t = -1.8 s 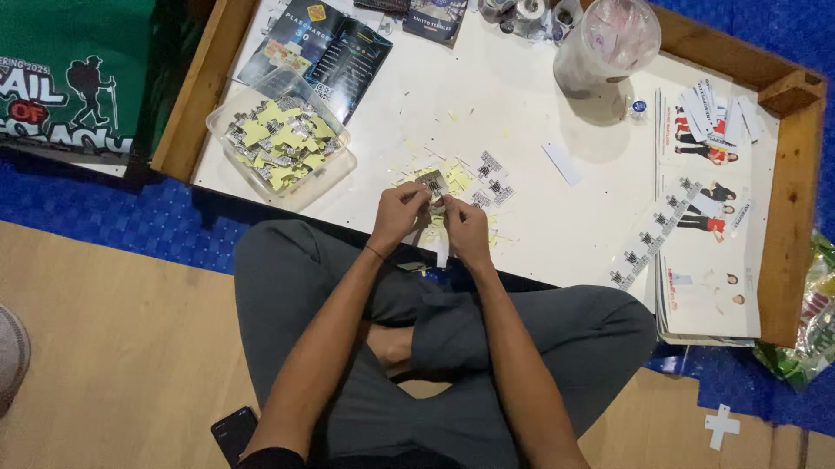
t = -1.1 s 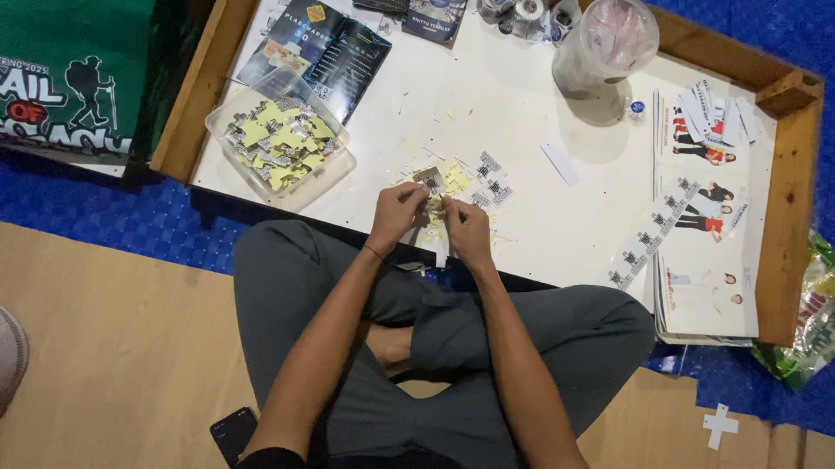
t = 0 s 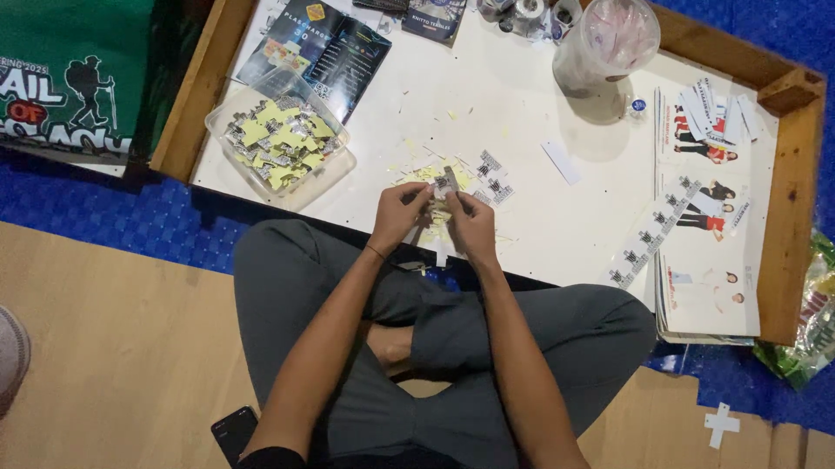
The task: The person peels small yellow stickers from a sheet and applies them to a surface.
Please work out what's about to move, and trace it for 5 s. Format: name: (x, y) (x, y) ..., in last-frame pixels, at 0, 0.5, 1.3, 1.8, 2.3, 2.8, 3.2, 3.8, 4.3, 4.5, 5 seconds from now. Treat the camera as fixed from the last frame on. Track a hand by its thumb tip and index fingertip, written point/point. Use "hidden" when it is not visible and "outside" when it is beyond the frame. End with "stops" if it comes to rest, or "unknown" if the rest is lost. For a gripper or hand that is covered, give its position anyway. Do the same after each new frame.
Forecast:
right hand: (449, 192)/(444, 195) (445, 195)/(438, 223) (447, 194)/(448, 225) (439, 196)/(438, 202) (448, 197)/(448, 197) (455, 199)/(455, 200) (444, 201)/(448, 201) (448, 195)/(448, 196) (454, 195)/(434, 207) (448, 196)/(431, 210) (446, 198)/(436, 217)

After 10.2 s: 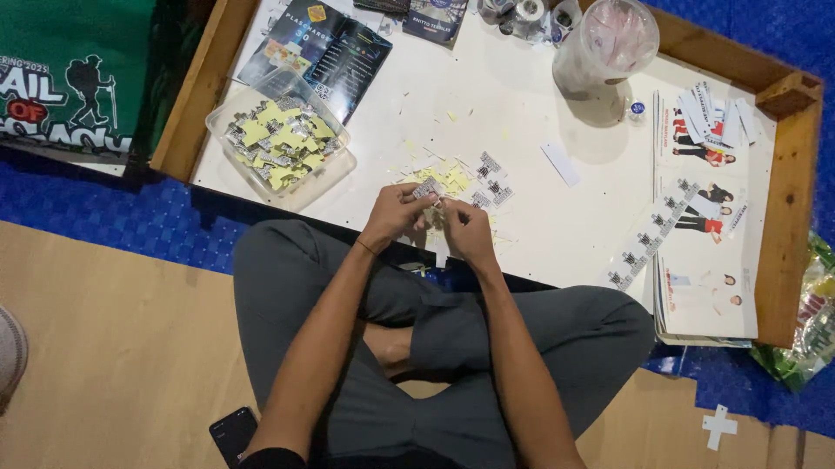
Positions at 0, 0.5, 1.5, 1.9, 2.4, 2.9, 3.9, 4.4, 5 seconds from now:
small printed sticker with yellow backing: (428, 193) (441, 194) (438, 186) (439, 186) (436, 184) (434, 205) stops
small black thread snips: hidden (467, 210) hidden hidden hidden (462, 209) (452, 213) (448, 216) (446, 210)
left hand: (432, 199)/(431, 194) (440, 198)/(437, 202) (433, 189)/(434, 194) (433, 189)/(432, 192) (431, 186)/(432, 189) (442, 211)/(445, 196) (429, 195)/(430, 186) (441, 199)/(443, 200) (443, 206)/(442, 211)
right hand: (445, 200)/(438, 215) (449, 198)/(447, 197) (444, 197)/(438, 217) (445, 190)/(437, 215) (446, 200)/(436, 201) (442, 199)/(445, 199) (450, 196)/(438, 193) (448, 196)/(438, 189) (449, 196)/(433, 196)

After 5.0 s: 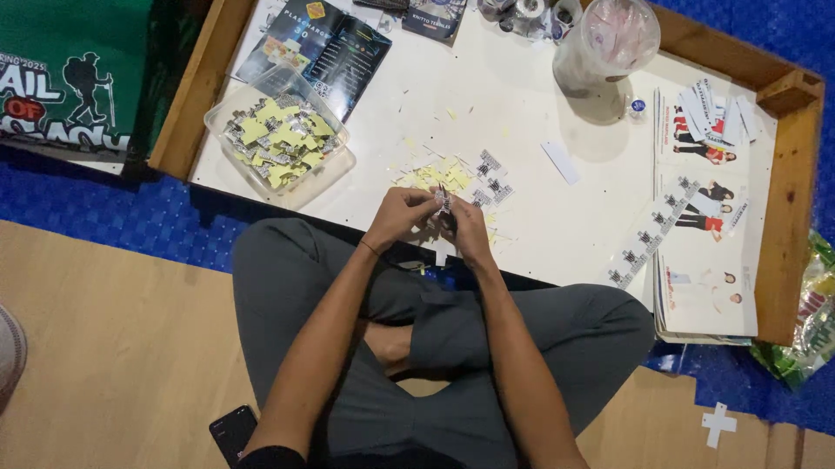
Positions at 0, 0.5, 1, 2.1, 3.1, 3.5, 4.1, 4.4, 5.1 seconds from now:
left hand: (443, 205)/(442, 210) (445, 208)/(443, 210) (444, 206)/(443, 205) (438, 192)/(432, 205) (437, 193)/(429, 205) (439, 195)/(432, 209) (443, 196)/(435, 211) (438, 192)/(429, 207) (436, 196)/(433, 190)
right hand: (449, 195)/(433, 195) (448, 192)/(434, 193) (450, 191)/(433, 191) (465, 182)/(445, 201) (450, 197)/(448, 219) (450, 195)/(448, 220) (450, 191)/(444, 216) (453, 195)/(446, 219) (445, 196)/(434, 210)

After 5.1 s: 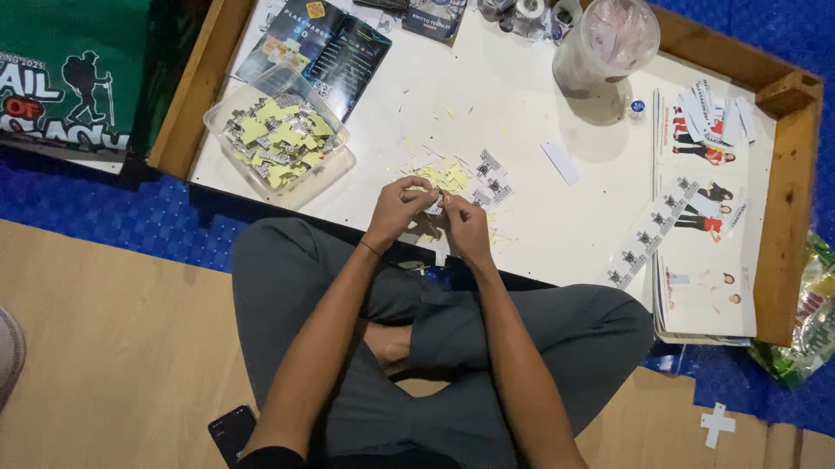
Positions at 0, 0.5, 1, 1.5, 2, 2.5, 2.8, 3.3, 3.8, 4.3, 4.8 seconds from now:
small printed sticker with yellow backing: (434, 203) (435, 203) (434, 205) (434, 196) (429, 195) (427, 190) stops
left hand: (436, 196)/(433, 190) (438, 196)/(435, 190) (437, 199)/(434, 192) (439, 192)/(441, 186) (442, 198)/(439, 189) (447, 193)/(442, 188) (438, 189)/(433, 202) stops
right hand: (445, 196)/(434, 210) (446, 198)/(436, 209) (444, 196)/(434, 210) (450, 189)/(440, 192) (441, 197)/(439, 199) (442, 198)/(438, 201) (444, 193)/(440, 199) (446, 196)/(437, 212) (444, 194)/(435, 210) (444, 192)/(440, 224) (445, 192)/(437, 214)

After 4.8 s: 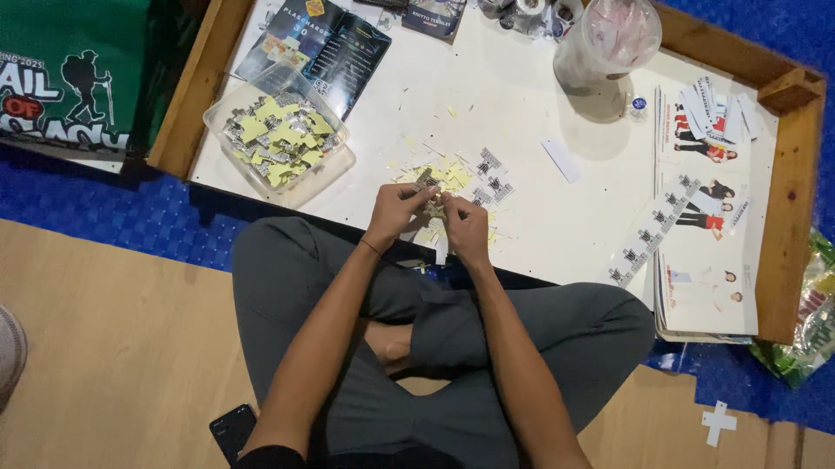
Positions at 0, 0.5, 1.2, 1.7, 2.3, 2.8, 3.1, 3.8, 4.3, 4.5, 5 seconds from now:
small printed sticker with yellow backing: (429, 184) (437, 191) (446, 187) (433, 175) (436, 177) (437, 178) (437, 178) (441, 181) (443, 185) (443, 185) (447, 195)
small black thread snips: hidden (470, 209) (470, 204) hidden hidden hidden hidden (458, 207) (452, 207) (451, 207) (479, 202)
left hand: (433, 187)/(429, 201) (441, 201)/(431, 207) (442, 198)/(442, 197) (430, 184)/(431, 186) (434, 186)/(435, 189) (434, 187)/(436, 190) (434, 187)/(436, 191) (440, 192)/(439, 197) (439, 197)/(440, 198) (438, 196)/(439, 197) (439, 205)/(441, 204)
right hand: (445, 191)/(437, 213) (465, 189)/(448, 190) (454, 189)/(452, 189) (450, 196)/(437, 203) (443, 195)/(445, 225) (442, 197)/(445, 227) (440, 191)/(439, 222) (439, 198)/(444, 193) (437, 202)/(442, 195) (441, 205)/(443, 195) (460, 190)/(463, 183)

